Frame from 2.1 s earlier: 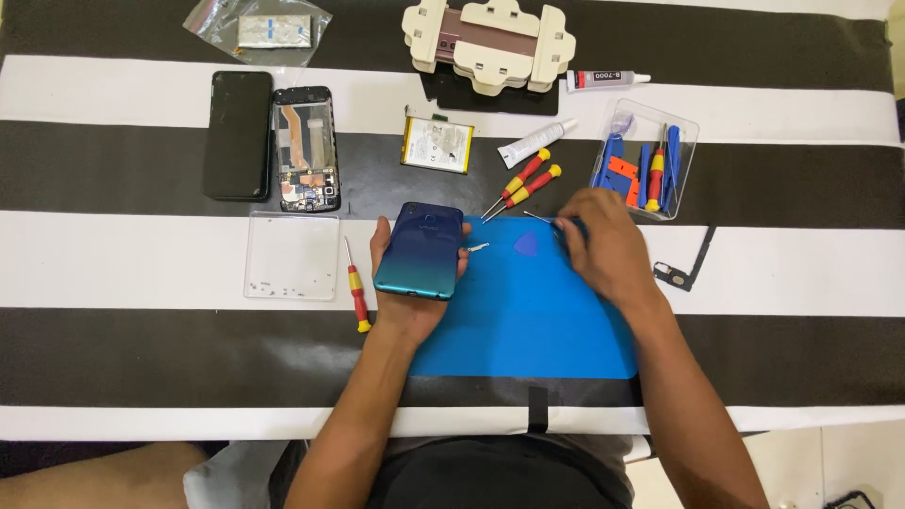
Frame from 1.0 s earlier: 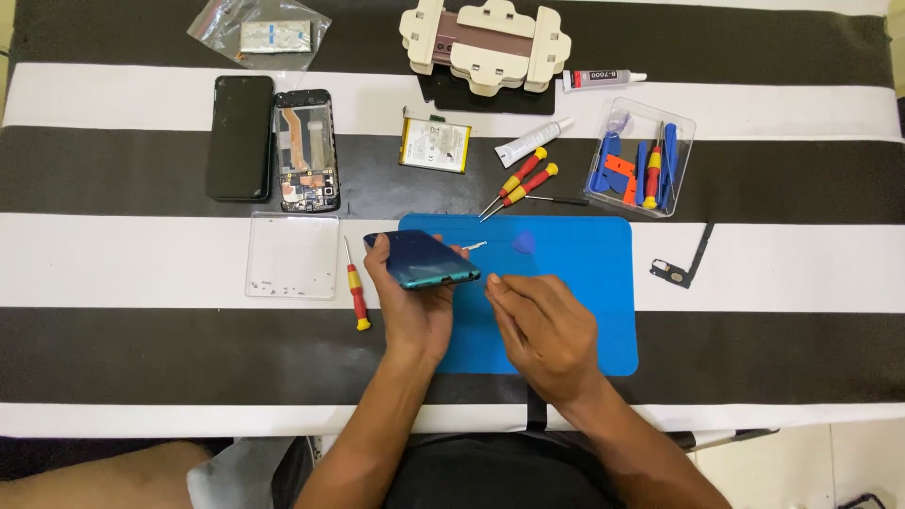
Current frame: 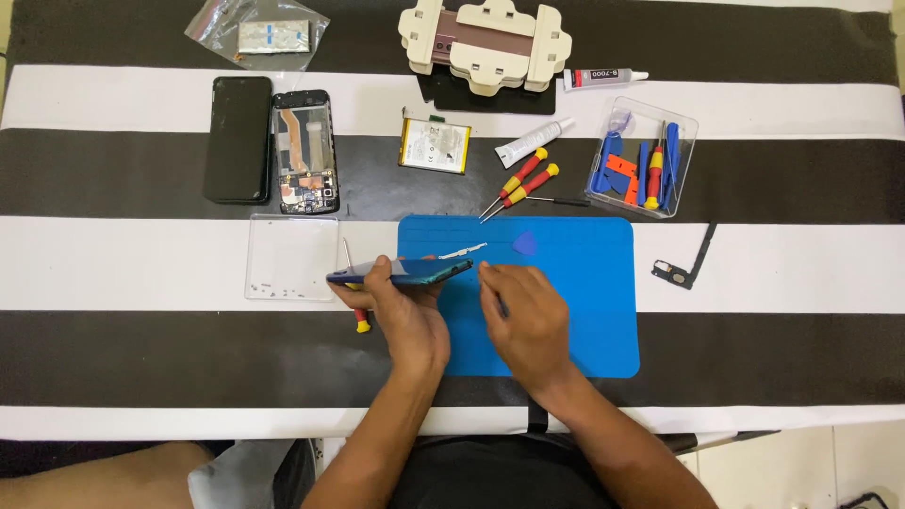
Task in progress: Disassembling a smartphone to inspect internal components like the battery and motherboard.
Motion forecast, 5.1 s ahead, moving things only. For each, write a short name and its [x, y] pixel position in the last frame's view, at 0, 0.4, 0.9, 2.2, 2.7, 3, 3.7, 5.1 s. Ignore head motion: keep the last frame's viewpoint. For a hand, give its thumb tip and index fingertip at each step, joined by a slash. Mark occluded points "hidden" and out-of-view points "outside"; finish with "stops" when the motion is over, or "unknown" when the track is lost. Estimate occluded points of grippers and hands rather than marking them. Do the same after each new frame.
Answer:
smartphone body: [403, 274] [406, 268] [401, 268] [400, 261] [401, 258] [393, 256] [393, 263] [393, 268]
blue phone back cover: [403, 270] [406, 266] [401, 266] [400, 259] [401, 257] [393, 253] [393, 260] [393, 265]
left hand: [365, 249]/[376, 250] [391, 238]/[332, 262] [406, 233]/[321, 247] [416, 230]/[325, 238] [420, 232]/[329, 235] [416, 230]/[318, 234] [405, 228]/[314, 246] [414, 246]/[313, 263]
right hand: [481, 276]/[477, 269] [484, 284]/[477, 275] [488, 290]/[473, 282] [480, 289]/[469, 277] [476, 289]/[464, 277] [488, 293]/[479, 279] [471, 282]/[466, 273] [476, 286]/[471, 285]

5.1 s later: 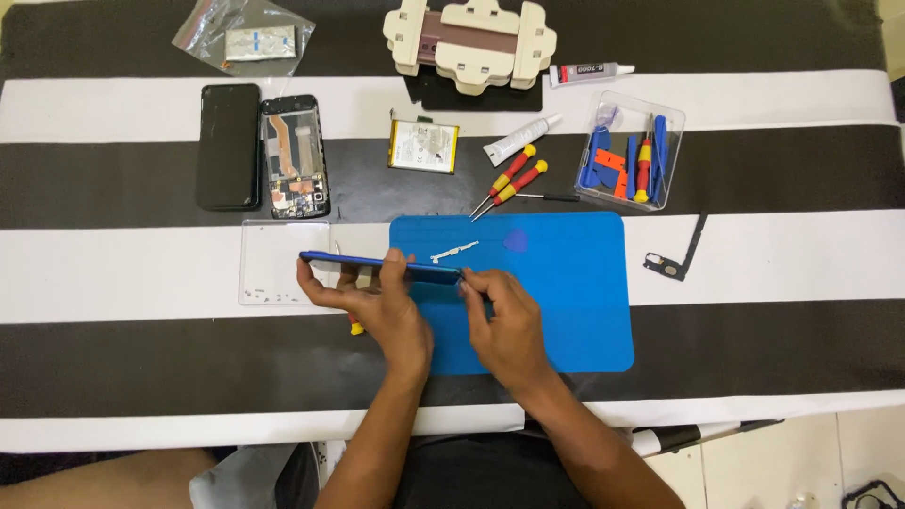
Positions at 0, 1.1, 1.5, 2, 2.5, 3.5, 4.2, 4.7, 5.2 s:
smartphone body: [382, 267] [397, 262] [410, 251] [418, 248] [409, 264] [407, 264] [419, 256] [416, 254] [424, 260]
blue phone back cover: [382, 264] [398, 260] [411, 249] [422, 245] [410, 263] [408, 262] [420, 255] hidden hidden
left hand: [402, 245]/[302, 265] [402, 241]/[326, 235] [458, 277]/[358, 222] [460, 281]/[363, 215] [444, 295]/[364, 238] [437, 288]/[373, 229] [441, 285]/[366, 220] [455, 297]/[370, 210] [437, 288]/[391, 215]
right hand: [466, 283]/[460, 282] [450, 295]/[443, 281] [464, 297]/[444, 272] [474, 294]/[455, 277] [465, 307]/[444, 288] [460, 314]/[444, 289] [474, 311]/[456, 290] [474, 310]/[461, 303] [467, 300]/[468, 322]

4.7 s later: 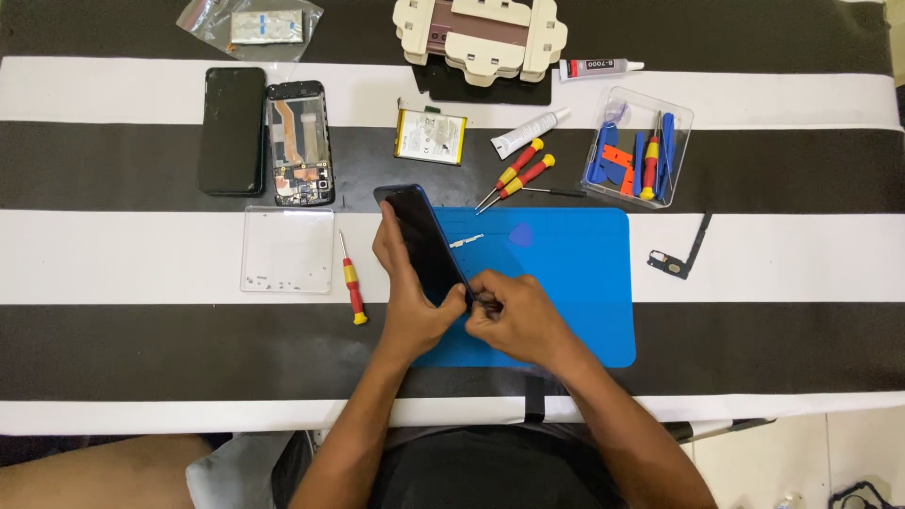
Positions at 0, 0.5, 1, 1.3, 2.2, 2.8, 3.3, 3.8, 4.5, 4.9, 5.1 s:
smartphone body: [423, 245] [431, 251] [451, 262] [455, 268] [463, 265] [447, 269] [422, 244] [406, 238] [387, 248] stops
purple triangular pry pick: [520, 235] [520, 235] [520, 235] [520, 235] [520, 235] [520, 235] [520, 235] [498, 266] [472, 279] stops
left hand: [461, 290]/[379, 199] [444, 280]/[399, 204] [461, 293]/[426, 218] [466, 312]/[432, 222] [468, 324]/[442, 214] [465, 314]/[414, 209] [446, 271]/[376, 196] [430, 263]/[337, 217] [425, 261]/[309, 238] stops
right hand: [478, 303]/[465, 296] [472, 293]/[473, 315] [479, 282]/[482, 301] [483, 278]/[493, 300] [485, 270]/[496, 296] [470, 268]/[465, 269] [536, 251]/[539, 236] [499, 269]/[492, 260] [475, 281]/[469, 285] stops

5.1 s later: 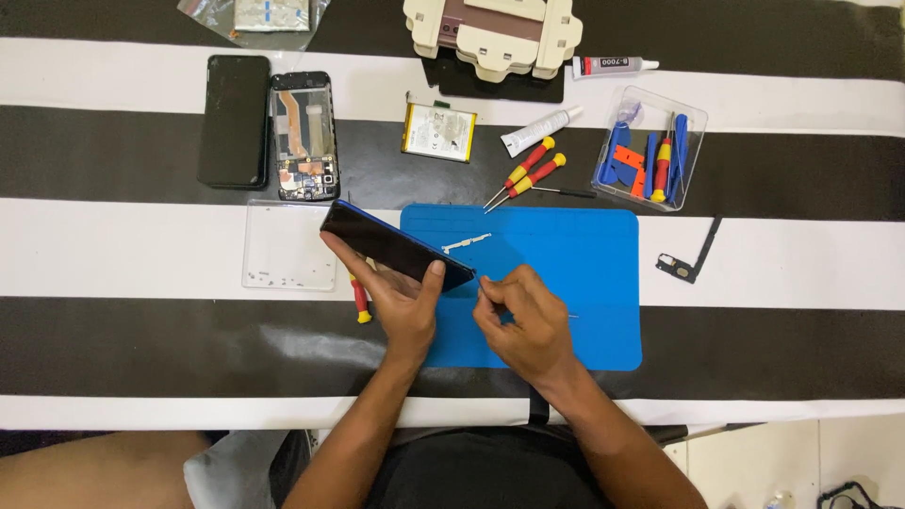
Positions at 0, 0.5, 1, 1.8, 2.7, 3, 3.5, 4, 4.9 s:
smartphone body: [396, 246] [410, 259] [416, 263] [425, 260] stops
purple triangular pry pick: [479, 280] [466, 275] [461, 269] [460, 253] [468, 230] stops
left hand: [434, 262]/[319, 239] [462, 292]/[354, 248] [467, 284]/[357, 234] [474, 283]/[379, 225] [477, 283]/[390, 228] [483, 283]/[392, 229] [474, 281]/[387, 231] [466, 282]/[382, 232] [474, 284]/[387, 228]
right hand: [484, 285]/[479, 289] [472, 278]/[466, 276] [463, 273]/[459, 270] [461, 259]/[454, 256] [471, 231]/[475, 236] [466, 234]/[465, 242] [468, 235]/[469, 239] [464, 235]/[468, 241] [463, 229]/[465, 232]

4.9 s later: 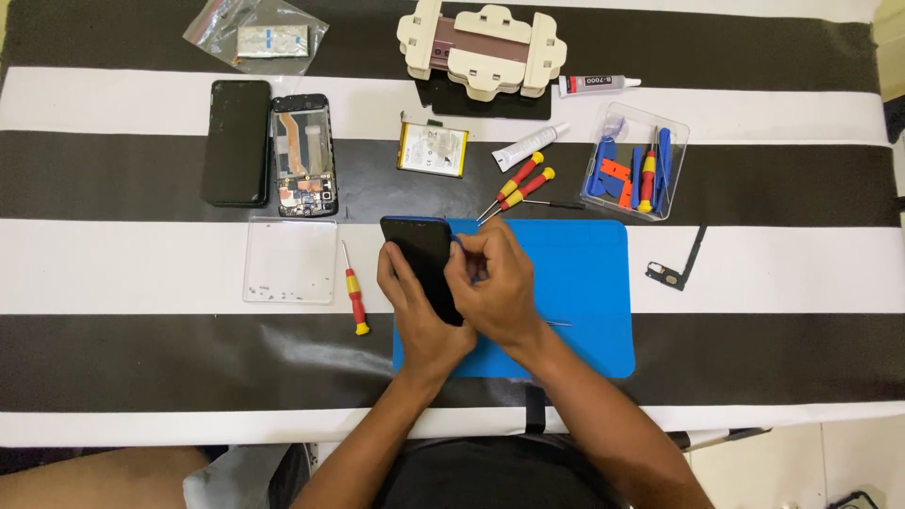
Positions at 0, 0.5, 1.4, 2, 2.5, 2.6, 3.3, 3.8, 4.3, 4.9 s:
smartphone body: [426, 269] [412, 266] [421, 269] [446, 283] [452, 285] [452, 286] [462, 288] [435, 305] [416, 320] [400, 343]
blue phone back cover: hidden [413, 265] [487, 230] [518, 254] [522, 262] [518, 258] [483, 259] [493, 271] [484, 321] [469, 352]
purple triangular pry pick: [457, 242] [498, 246] [519, 233] stops
left hand: [469, 294]/[384, 241] [434, 299]/[402, 222] [426, 283]/[418, 220] [452, 293]/[457, 258] [456, 289]/[456, 272] [456, 289]/[454, 270] [484, 298]/[448, 252] [440, 308]/[423, 266] [415, 310]/[380, 270] [392, 336]/[356, 279]
right hand: [457, 241]/[459, 244] [498, 247]/[495, 234] [514, 268]/[510, 242] [551, 304]/[546, 281] [546, 307]/[542, 284] [545, 308]/[542, 286] [523, 315]/[525, 277] [528, 316]/[540, 276] [519, 372]/[524, 339] [502, 380]/[502, 360]

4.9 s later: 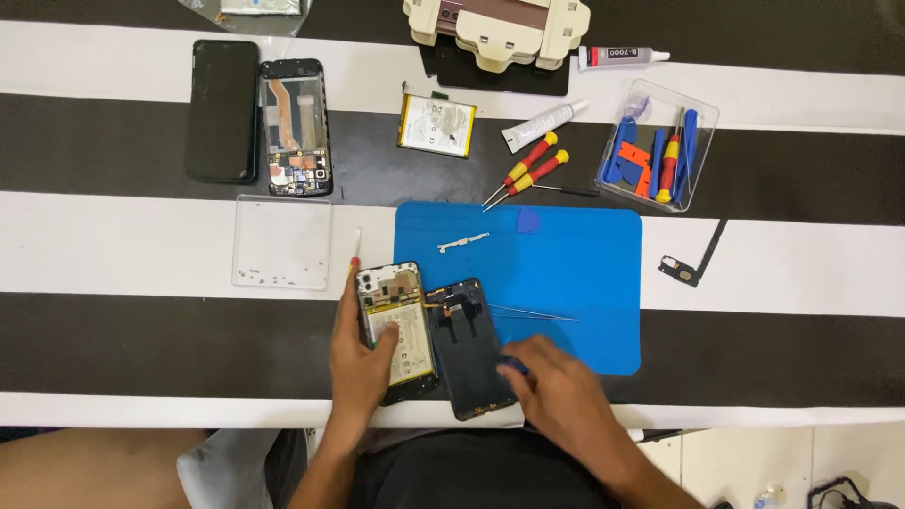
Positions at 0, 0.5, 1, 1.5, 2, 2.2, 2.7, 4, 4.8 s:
smartphone body: [397, 332] [414, 321] [434, 307] stops
left hand: [390, 325]/[352, 264] [407, 323]/[375, 264] [423, 300]/[404, 249] [415, 297]/[406, 254] [414, 297]/[405, 253] [415, 297]/[405, 252] [415, 295]/[406, 252] [415, 299]/[406, 252] [414, 288]/[405, 251]
right hand: [503, 372]/[503, 352] [469, 240]/[473, 239] [452, 278]/[443, 281] [438, 279]/[431, 280] [443, 281]/[432, 281] [444, 279]/[438, 280] [483, 257]/[477, 254] [437, 277]/[433, 277] [450, 289]/[441, 285]

